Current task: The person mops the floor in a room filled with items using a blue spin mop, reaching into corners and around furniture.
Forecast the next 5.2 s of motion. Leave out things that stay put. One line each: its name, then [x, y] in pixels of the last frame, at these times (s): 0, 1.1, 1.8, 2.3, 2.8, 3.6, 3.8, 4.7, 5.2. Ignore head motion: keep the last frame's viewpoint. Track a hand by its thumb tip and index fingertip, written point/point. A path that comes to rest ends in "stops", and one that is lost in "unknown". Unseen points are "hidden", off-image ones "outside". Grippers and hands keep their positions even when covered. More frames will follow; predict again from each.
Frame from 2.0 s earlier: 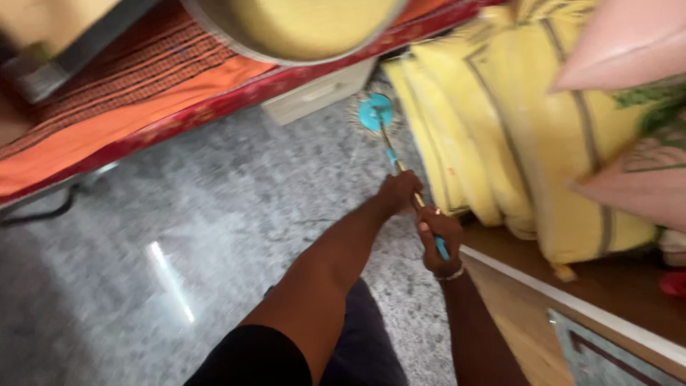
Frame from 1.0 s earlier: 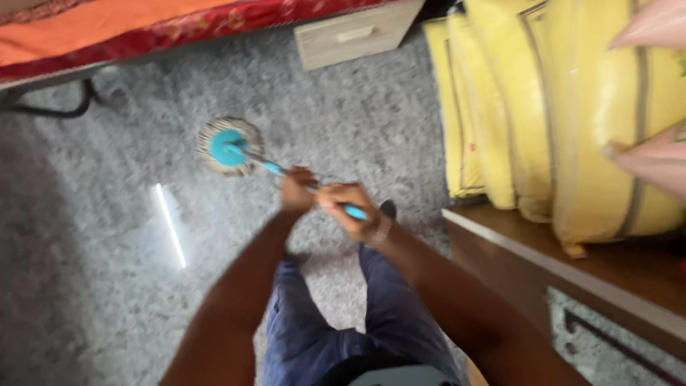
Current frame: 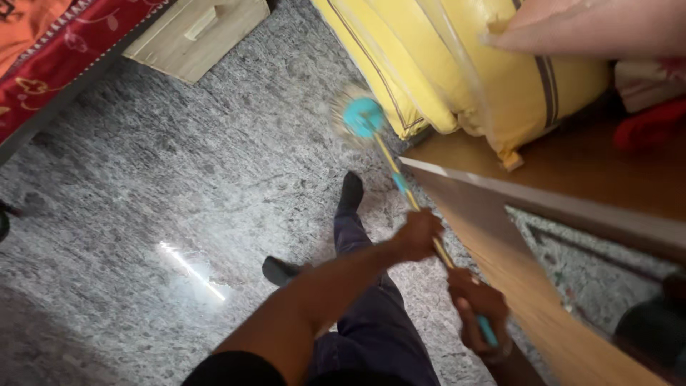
blue spin mop: [400, 182] [91, 348] [412, 212] [316, 321] outside [465, 300] [434, 346] outside [507, 365]
left hand: [437, 240]/[431, 236] [176, 316]/[165, 323] [464, 229]/[456, 214] [377, 298]/[363, 290] [266, 372]/[252, 377] [495, 305]/[486, 301] [468, 345]/[456, 337] outside [532, 360]/[526, 356]
right hand: [458, 293]/[449, 295] outside [472, 299]/[480, 309] outside outside outside outside outside outside

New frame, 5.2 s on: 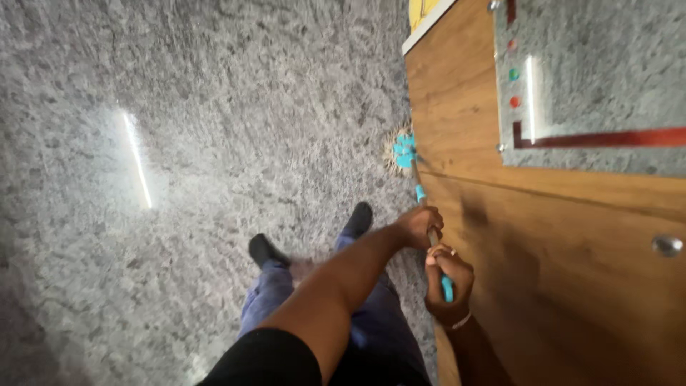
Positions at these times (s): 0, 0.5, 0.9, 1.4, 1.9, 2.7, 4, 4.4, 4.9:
blue spin mop: [419, 192] [226, 245] [142, 280] [364, 259] [377, 233] [394, 147] outside outside outside
left hand: [438, 240]/[434, 234] [278, 270]/[271, 263] [212, 289]/[203, 289] [378, 301]/[378, 293] [357, 294]/[357, 291] [375, 192]/[365, 172] outside outside outside
right hand: [432, 259]/[432, 268] [219, 338]/[239, 343] [159, 355]/[176, 357] [375, 349]/[377, 351] [349, 375]/[360, 355] [370, 215]/[360, 224] outside outside outside

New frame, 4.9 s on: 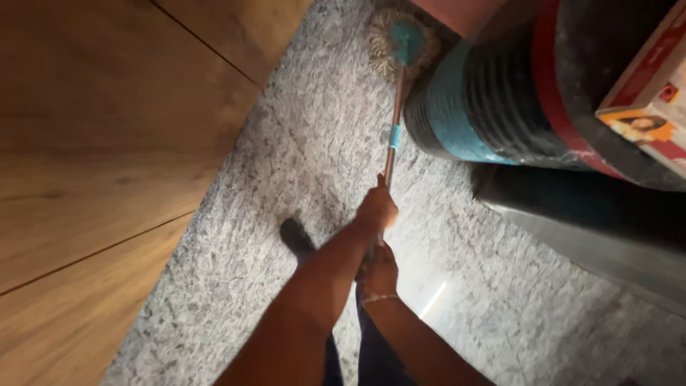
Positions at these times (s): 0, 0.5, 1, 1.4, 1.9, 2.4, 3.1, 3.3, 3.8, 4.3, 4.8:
blue spin mop: [394, 136] [354, 222] [354, 74] [388, 73] outside outside outside outside outside outside [312, 166]
left hand: [396, 210]/[379, 177] [367, 315]/[376, 307] [373, 234]/[379, 201] [386, 182]/[389, 144] [381, 75]/[383, 63] outside outside/[462, 5] [470, 17]/[466, 31] [473, 0]/[456, 25] [475, 11]/outside [390, 168]/[381, 170]
right hand: [384, 243]/[375, 244] [383, 339]/[393, 326] [390, 171]/[382, 185] [419, 184]/[419, 178] outside outside outside outside outside unknown

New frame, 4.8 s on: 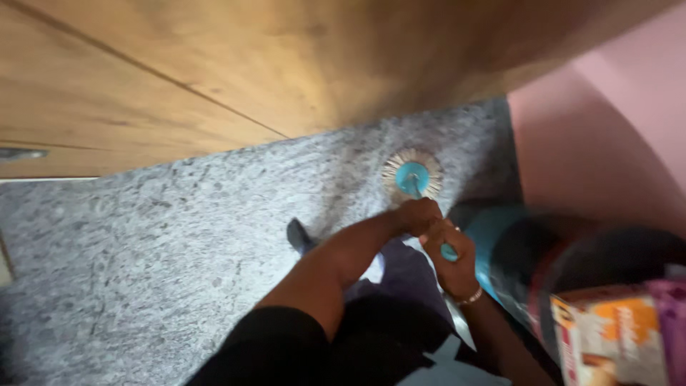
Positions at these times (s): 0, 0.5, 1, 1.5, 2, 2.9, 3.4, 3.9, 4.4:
blue spin mop: [417, 194] [250, 185] [254, 177] [433, 156] [475, 144] [129, 216] [124, 217] [141, 204] [345, 197]
left hand: [437, 228]/[429, 224] [285, 210]/[283, 212] [299, 203]/[290, 212] [464, 216]/[457, 214] [476, 197]/[471, 195] [195, 208]/[194, 215] [185, 228]/[185, 229] [205, 214]/[198, 218] [396, 239]/[395, 237]
right hand: [419, 238]/[426, 245] [226, 273]/[241, 265] [294, 248]/[301, 250] [481, 238]/[488, 251] [445, 210]/[456, 221] [119, 251]/[132, 252] [145, 275]/[152, 273] [180, 249]/[185, 249] [391, 268]/[389, 276]

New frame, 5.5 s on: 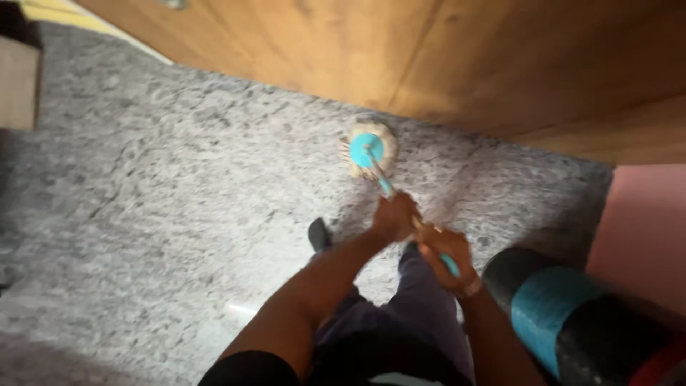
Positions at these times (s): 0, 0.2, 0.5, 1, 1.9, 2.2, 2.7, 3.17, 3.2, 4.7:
blue spin mop: [386, 187] [299, 176] [291, 184] [548, 261] [626, 212] [644, 217] [485, 242] [291, 255] [278, 258] [59, 350]
left hand: [418, 224]/[412, 218] [336, 199]/[333, 196] [313, 208]/[309, 187] [545, 286]/[549, 286] [558, 240]/[570, 230] [484, 258]/[489, 241] [371, 281]/[366, 268] [277, 311]/[273, 300] [273, 312]/[269, 302] [127, 311]/[132, 305]
right hand: [421, 246]/[422, 250] [314, 230]/[323, 235] [309, 235]/[310, 240] [619, 319]/[605, 324] [599, 256]/[604, 270] [578, 255]/[589, 269] [477, 214]/[484, 221] [318, 224]/[321, 230] [301, 222]/[310, 228] outside

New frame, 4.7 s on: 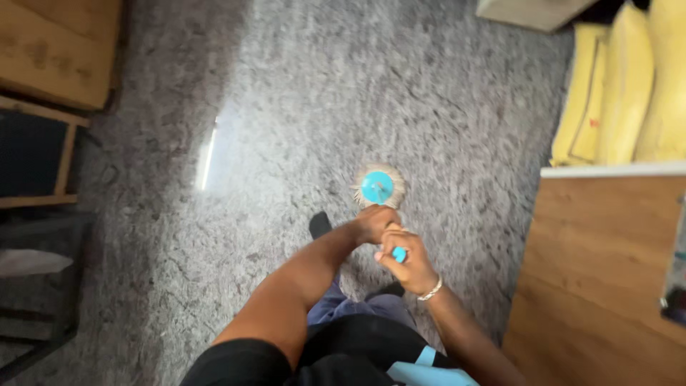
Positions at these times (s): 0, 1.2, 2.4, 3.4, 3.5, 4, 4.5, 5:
blue spin mop: [382, 202] [408, 85] outside [345, 28] [298, 8] outside [39, 5] [274, 26]
left hand: [398, 238]/[395, 232] [429, 142]/[431, 143] [259, 15]/[259, 1] [370, 95]/[370, 90] [328, 78]/[329, 74] [150, 2]/[145, 6] [118, 54]/[106, 61] [326, 84]/[334, 77]
right hand: [376, 258]/[389, 260] [445, 106]/[442, 107] outside [337, 33]/[341, 43] [277, 18]/[284, 26] outside outside [302, 38]/[300, 33]

